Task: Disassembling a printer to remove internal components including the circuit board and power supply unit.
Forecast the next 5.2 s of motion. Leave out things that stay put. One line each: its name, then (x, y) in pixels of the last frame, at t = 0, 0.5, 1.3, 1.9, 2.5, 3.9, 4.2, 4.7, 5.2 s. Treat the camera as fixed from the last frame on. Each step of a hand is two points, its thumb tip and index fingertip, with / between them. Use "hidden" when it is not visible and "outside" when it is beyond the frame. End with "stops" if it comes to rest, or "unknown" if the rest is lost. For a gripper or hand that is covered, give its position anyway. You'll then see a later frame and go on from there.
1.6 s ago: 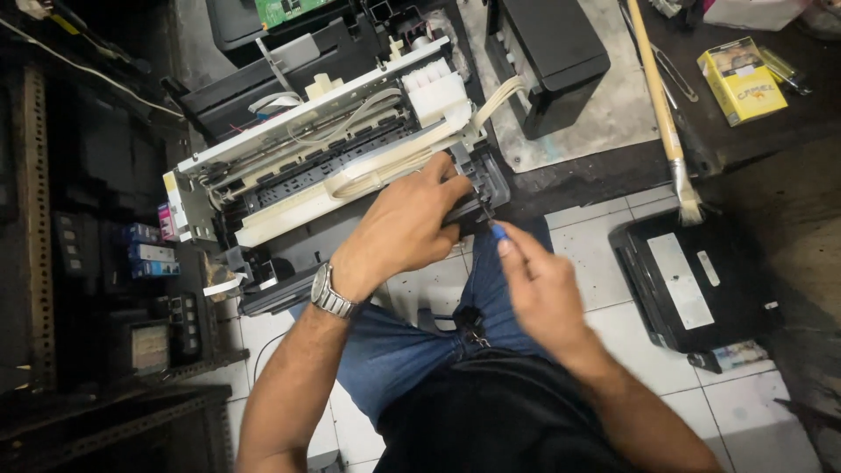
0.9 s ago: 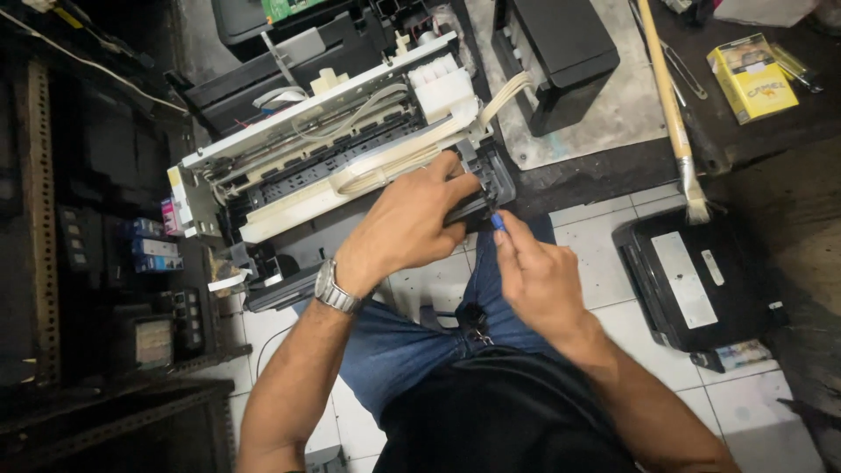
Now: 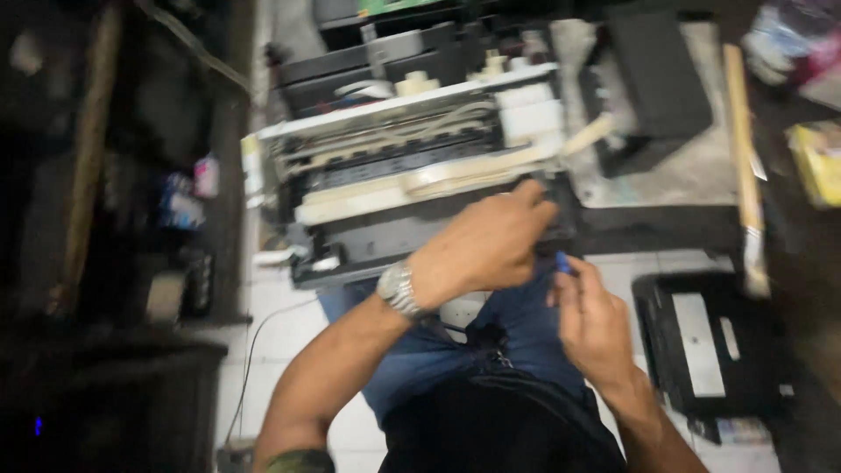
blue-handled screwdriver: (562, 263) (568, 258) (417, 345) (355, 325) (348, 335) hidden (325, 345) (353, 334) (365, 342)
long dark plastic printer front panel: (381, 267) (395, 257) (363, 284) (375, 270) (383, 270) (396, 275) (378, 270) stops
white flat ribbon cable: (272, 256) (272, 256) (272, 256) (272, 256) (272, 256) (272, 256) (272, 256) (292, 277) (323, 277)
left hand: (519, 248)/(538, 227) (537, 239)/(547, 213) (296, 323)/(294, 306) (305, 305)/(298, 280) (309, 304)/(304, 282) (322, 306)/(318, 287) (240, 296)/(253, 291) (313, 290)/(332, 293) (318, 299)/(329, 291)
right hand: (563, 279)/(559, 260) (579, 256)/(564, 266) (421, 361)/(415, 349) (353, 336)/(350, 332) (349, 330)/(342, 334) (307, 336)/(305, 308) (317, 348)/(318, 354) (348, 350)/(347, 357) (356, 358)/(360, 373)

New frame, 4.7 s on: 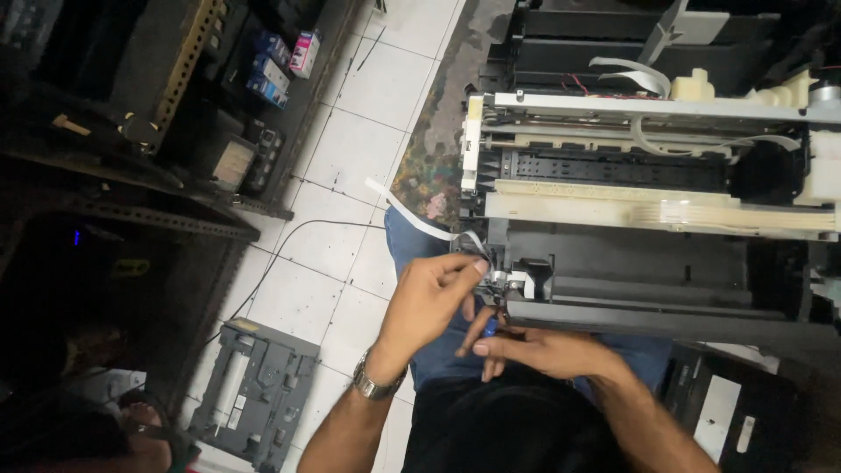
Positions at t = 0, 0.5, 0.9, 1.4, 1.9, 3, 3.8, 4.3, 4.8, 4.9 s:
blue-handled screwdriver: (490, 327) (485, 332) (492, 350) (484, 350) (459, 325) (656, 287) (605, 286) (605, 292) (582, 365) (575, 388)
long dark plastic printer front panel: (664, 322) (664, 322) (664, 322) (664, 322) (664, 322) (664, 322) (566, 318) (560, 321) (654, 324) (654, 324)
white flat ribbon cable: (427, 229) (464, 244) (465, 243) (465, 243) (470, 256) (458, 258) (463, 255) (460, 262) (463, 266) (457, 253)
left hand: (481, 269)/(487, 275) (483, 282)/(488, 273) (483, 283)/(490, 277) (474, 286)/(475, 262) (471, 280)/(460, 244) (480, 285)/(443, 220) (497, 301)/(445, 227) (491, 303)/(449, 231) (467, 295)/(456, 244) (466, 303)/(453, 250)
right hand: (483, 344)/(473, 347) (476, 348)/(465, 359) (491, 375)/(475, 377) (482, 388)/(466, 387) (438, 344)/(437, 355) (589, 366)/(640, 340) (615, 339)/(575, 288) (624, 349)/(580, 294) (657, 416)/(649, 449) (555, 398)/(555, 404)

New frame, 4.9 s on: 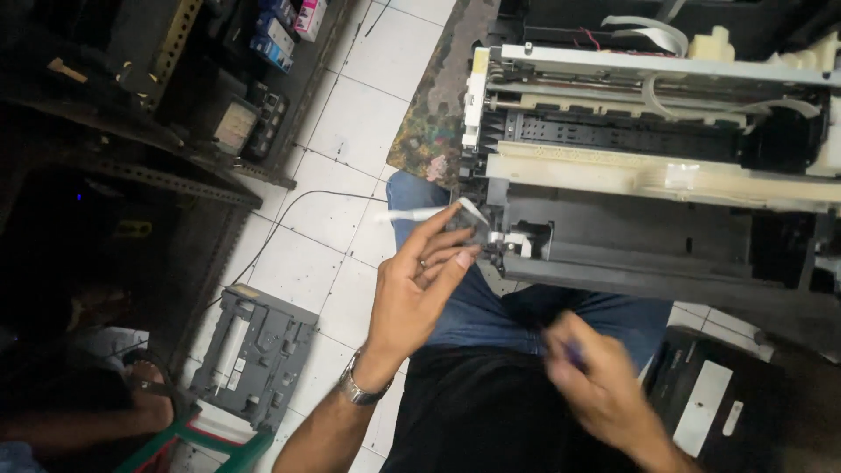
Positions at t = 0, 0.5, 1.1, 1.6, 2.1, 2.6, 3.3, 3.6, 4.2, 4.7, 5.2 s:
blue-handled screwdriver: (573, 352) (504, 299) (495, 297) (494, 307) (497, 314) (479, 303) (480, 294) (457, 287) (471, 296) (488, 292) (425, 274)
long dark plastic printer front panel: (660, 284) (660, 284) (670, 287) (667, 294) (671, 290) (667, 291) (673, 294) stops
white flat ribbon cable: (460, 206) (533, 237) stops
left hand: (467, 261)/(457, 207) (484, 249)/(525, 228) (499, 262)/(511, 249) (510, 267)/(516, 249) (514, 267)/(522, 245) (507, 266)/(513, 248) (509, 274)/(510, 252) (510, 275)/(510, 250) (504, 268)/(507, 254) (504, 264)/(517, 255) (504, 271)/(508, 258)
right hand: (552, 360)/(552, 368) (517, 290)/(488, 292) (511, 290)/(480, 293) (510, 291)/(475, 293) (514, 291)/(480, 304) (498, 270)/(473, 282) (503, 267)/(466, 280) (471, 275)/(453, 277) (474, 295)/(459, 262) (501, 286)/(469, 260) (468, 260)/(456, 251)

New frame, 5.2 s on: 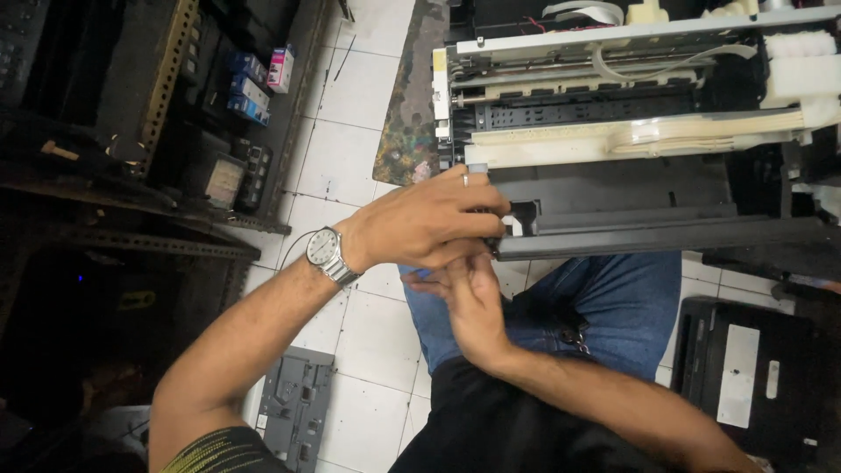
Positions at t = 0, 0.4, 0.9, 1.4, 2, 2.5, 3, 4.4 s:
blue-handled screwdriver: (423, 273) (432, 296) (809, 298) (829, 287) (832, 281) (789, 254) (816, 288) (824, 255)
long dark plastic printer front panel: (653, 238) (655, 236) (780, 232) (671, 249) (683, 239) (675, 238) (657, 242) (667, 241)
left hand: (494, 249)/(495, 236) (502, 254)/(494, 233) (750, 295)/(772, 249) (827, 242)/outside (835, 247)/outside (832, 262)/outside (823, 269)/(838, 236) (525, 275)/(508, 218)
right hand: (461, 252)/(449, 247) (446, 276)/(429, 285) (791, 306)/(811, 292) (804, 266)/(814, 250) (820, 264)/(825, 249) (813, 263)/(774, 265) (794, 275)/(797, 259) (762, 294)/(786, 214)

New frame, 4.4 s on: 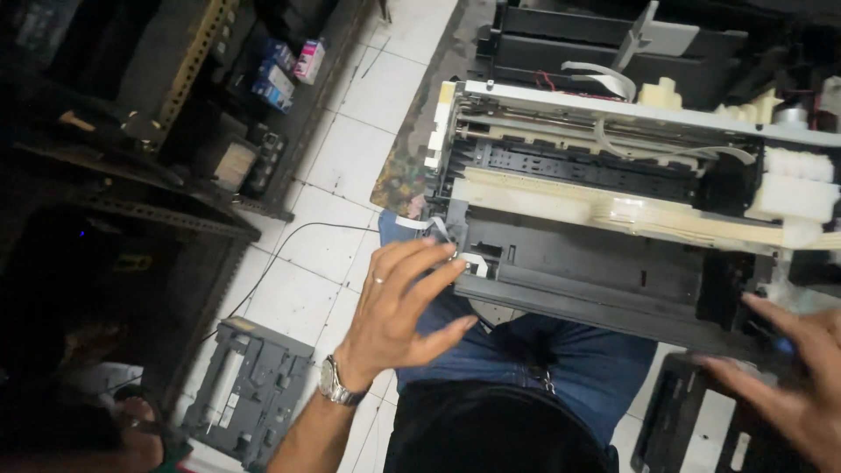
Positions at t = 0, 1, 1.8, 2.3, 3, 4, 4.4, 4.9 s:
blue-handled screwdriver: (783, 346) (772, 327) (746, 337) (746, 349) (687, 394) (697, 396) (710, 384) (743, 373)
long dark plastic printer front panel: (611, 313) (591, 314) (605, 318) (605, 329) (676, 342) (663, 331) (655, 329) (631, 324)
left hand: (475, 317)/(464, 261) (676, 335)/(680, 327) (670, 342)/(680, 338) (670, 351)/(678, 337) (697, 391)/(784, 311) (692, 373)/(742, 346) (689, 373)/(737, 346) (683, 378)/(722, 350)
right hand: (718, 372)/(754, 297) (755, 360)/(735, 314) (742, 365)/(728, 318) (731, 373)/(727, 318) (681, 405)/(682, 381) (679, 392)/(689, 374) (693, 387)/(700, 367) (721, 382)/(723, 361)

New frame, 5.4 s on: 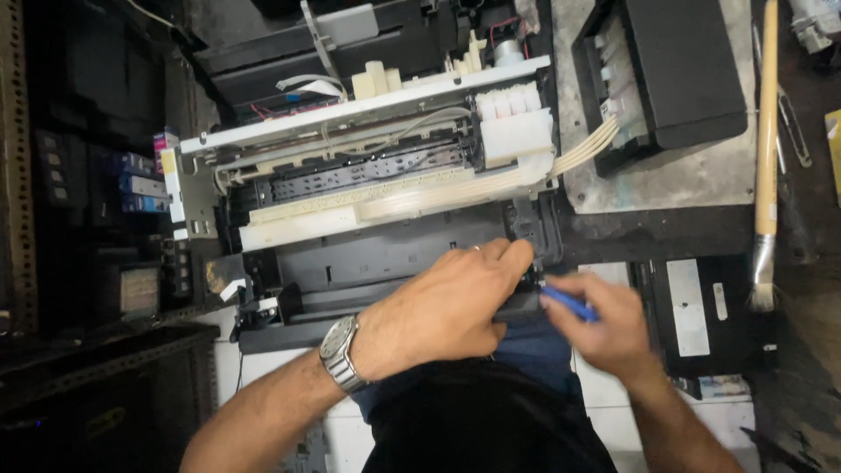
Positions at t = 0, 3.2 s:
white flat ribbon cable: (233, 289) (222, 306)
left hand: (489, 320)/(503, 281) (236, 314)/(242, 288)

